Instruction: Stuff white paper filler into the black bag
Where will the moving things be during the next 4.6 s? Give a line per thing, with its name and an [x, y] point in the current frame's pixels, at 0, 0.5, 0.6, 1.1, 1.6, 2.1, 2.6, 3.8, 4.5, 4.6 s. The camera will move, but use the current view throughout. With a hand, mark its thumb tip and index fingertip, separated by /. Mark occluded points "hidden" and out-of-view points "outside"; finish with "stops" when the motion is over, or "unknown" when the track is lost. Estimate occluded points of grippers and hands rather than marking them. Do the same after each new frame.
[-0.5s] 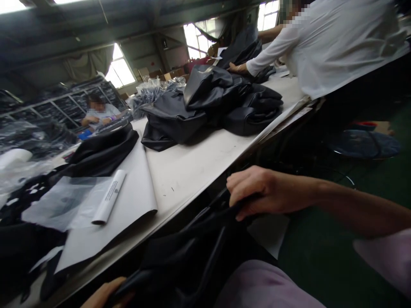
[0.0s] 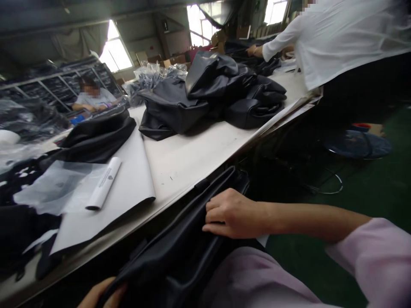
black leather bag: [180, 252] [174, 243] [174, 246] [171, 242] [169, 248] [170, 257] [187, 219] [184, 228] [183, 229] [181, 230]
right hand: [203, 225]/[212, 224] [205, 227]/[211, 221] [203, 223]/[206, 219] [192, 212]/[198, 214] [164, 230]/[172, 237] [166, 233]/[173, 246] outside [212, 186]/[217, 190] [211, 202]/[191, 173] [200, 192]/[187, 177]

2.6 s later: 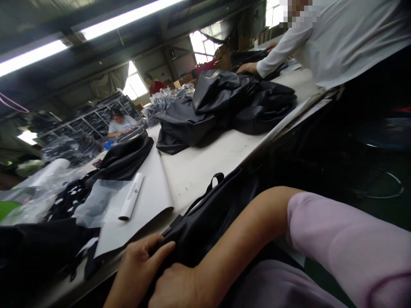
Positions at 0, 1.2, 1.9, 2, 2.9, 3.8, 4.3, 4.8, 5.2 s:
black leather bag: [205, 227] [204, 237] [202, 237] [200, 238] [193, 214] [199, 208] stops
white roll of filler sheets: [131, 197] [131, 197] [131, 197] [131, 197] [120, 181] [89, 172] [136, 127] [103, 180] [119, 206]
translucent white filler sheet: [100, 202] [100, 202] [100, 202] [100, 202] [99, 204] [130, 186] [168, 151] [151, 179] [155, 191]
left hand: [172, 242]/[164, 256] [157, 224]/[159, 226] unknown
right hand: outside [227, 194]/[233, 197] [226, 209]/[204, 182] [215, 199]/[201, 186] [197, 193]/[189, 187] [156, 169]/[143, 173] unknown

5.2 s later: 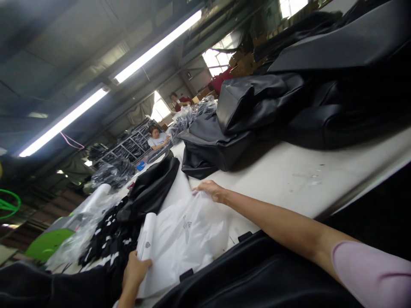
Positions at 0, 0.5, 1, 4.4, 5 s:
black leather bag: [257, 278] [257, 278] [257, 278] outside outside
white roll of filler sheets: [146, 252] [163, 249] [160, 238] [157, 247] [157, 247]
translucent white filler sheet: [186, 233] [190, 241] [188, 237] hidden hidden
left hand: [146, 257]/[140, 252] [165, 241]/[164, 238] [166, 231]/[156, 236] unknown
right hand: [192, 186]/[193, 190] [195, 230]/[203, 217] [191, 217]/[194, 217] outside unknown

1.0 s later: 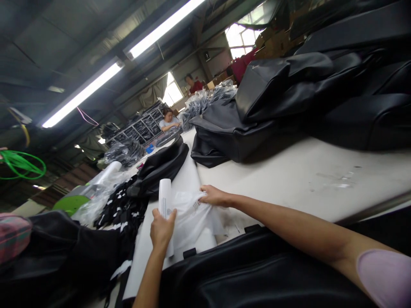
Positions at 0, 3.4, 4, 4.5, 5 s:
black leather bag: [257, 274] outside outside outside outside
white roll of filler sheets: [166, 216] [162, 223] stops
right hand: [198, 201]/[200, 202] outside unknown

